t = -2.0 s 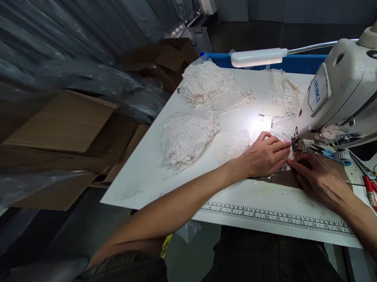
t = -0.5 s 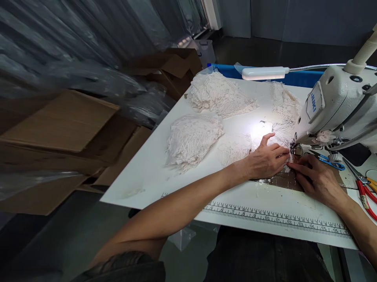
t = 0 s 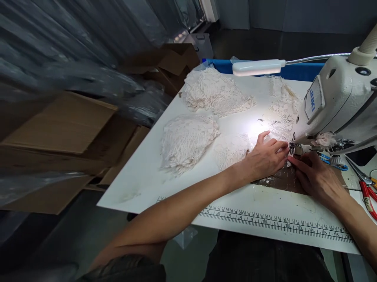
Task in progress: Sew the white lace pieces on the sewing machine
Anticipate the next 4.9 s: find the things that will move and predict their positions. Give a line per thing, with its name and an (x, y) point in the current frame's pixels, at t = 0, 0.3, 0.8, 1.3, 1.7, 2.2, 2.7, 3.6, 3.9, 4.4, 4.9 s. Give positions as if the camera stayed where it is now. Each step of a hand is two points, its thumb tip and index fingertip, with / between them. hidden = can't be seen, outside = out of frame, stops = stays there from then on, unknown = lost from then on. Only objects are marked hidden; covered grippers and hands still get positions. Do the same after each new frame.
white lace piece: (281, 136) (282, 133) (284, 136) (283, 135) (280, 136) (281, 138) (282, 140) (281, 135) (282, 135) (281, 136) (282, 146)
blue-handled thread snips: (333, 164) (333, 164) (333, 164) (333, 164) (333, 164) (333, 164) (318, 158) (298, 152) (295, 150) (295, 150) hidden
left hand: (288, 156)/(289, 151) (289, 154)/(288, 144) (292, 161)/(288, 159) (290, 153)/(290, 155) (291, 158)/(289, 159) (290, 163)/(287, 161) (282, 163)/(282, 168) (291, 154)/(287, 141) (288, 153)/(288, 140) (289, 154)/(287, 140) (287, 161)/(279, 158)
right hand: (298, 169)/(288, 158) (308, 162)/(299, 152) (308, 163)/(301, 158) (307, 164)/(300, 160) (303, 167)/(293, 157) (307, 166)/(295, 156) (327, 159)/(323, 157) (299, 156)/(303, 157) (293, 153)/(295, 152) (294, 151)/(296, 153) (309, 164)/(312, 163)

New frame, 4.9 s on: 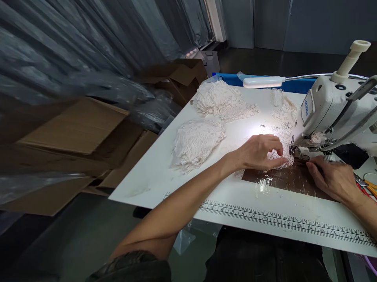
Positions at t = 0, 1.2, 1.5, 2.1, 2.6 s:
white lace piece: (282, 147) (283, 140) (282, 140) (281, 142) (280, 139)
left hand: (286, 160)/(278, 158) (291, 158)/(287, 160) (287, 162)/(286, 164) (285, 164)/(281, 165) (285, 166)/(283, 162)
right hand: (306, 164)/(309, 165) (301, 166)/(292, 158) (300, 167)/(289, 159) (301, 168)/(288, 162) (298, 169)/(289, 159)

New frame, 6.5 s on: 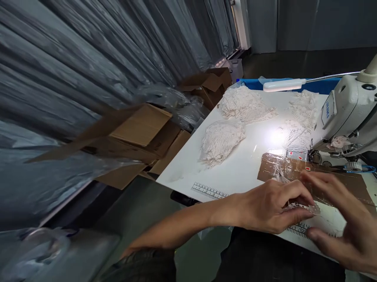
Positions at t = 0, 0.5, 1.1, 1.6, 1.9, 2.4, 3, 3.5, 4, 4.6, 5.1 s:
white lace piece: (290, 190) (283, 176) (289, 181) (290, 179) (289, 177) (296, 164) (291, 159) stops
left hand: (310, 211)/(311, 203) (269, 154)/(270, 147) (307, 173)/(306, 174) (309, 168)/(306, 166) (305, 158)/(300, 161) (304, 181)/(300, 170) (302, 176)/(301, 174) (302, 172)/(302, 173) (302, 175)/(298, 176) stops
right hand: (305, 229)/(301, 179) (310, 178)/(303, 165) (322, 168)/(318, 171) (311, 176)/(301, 176) (304, 176)/(304, 183) (324, 172)/(326, 179) (316, 187)/(305, 180) (316, 186)/(306, 180) (315, 187)/(305, 181) (311, 187)/(303, 180) (322, 179)/(310, 169)

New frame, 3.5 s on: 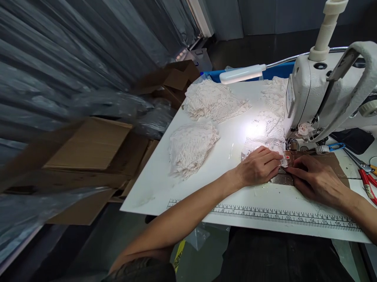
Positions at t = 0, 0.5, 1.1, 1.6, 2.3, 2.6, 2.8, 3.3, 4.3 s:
left hand: (281, 163)/(282, 164) (281, 166)/(278, 168) (280, 166)/(278, 166) (281, 166)/(280, 166) (283, 170)/(279, 154) (282, 168)/(279, 154) (281, 167)/(278, 154) (284, 172)/(282, 158) (280, 163)/(283, 158)
right hand: (295, 175)/(286, 170) (295, 175)/(286, 171) (291, 177)/(284, 171) (300, 166)/(288, 159) (296, 174)/(283, 165) (295, 174)/(284, 165) (295, 173)/(284, 165) (295, 172)/(284, 165) (299, 169)/(287, 161)

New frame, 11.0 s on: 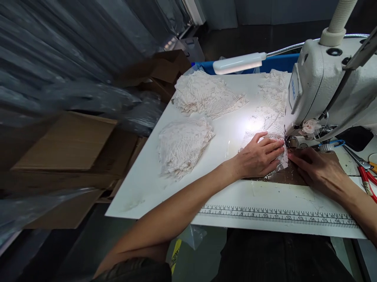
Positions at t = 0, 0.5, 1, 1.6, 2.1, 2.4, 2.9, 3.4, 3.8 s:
right hand: (299, 162)/(288, 156) (301, 163)/(289, 155) (297, 174)/(284, 171) (299, 169)/(286, 163) (299, 164)/(287, 155) (299, 170)/(285, 165) (299, 166)/(289, 161) (299, 166)/(288, 162) (299, 165)/(286, 162)

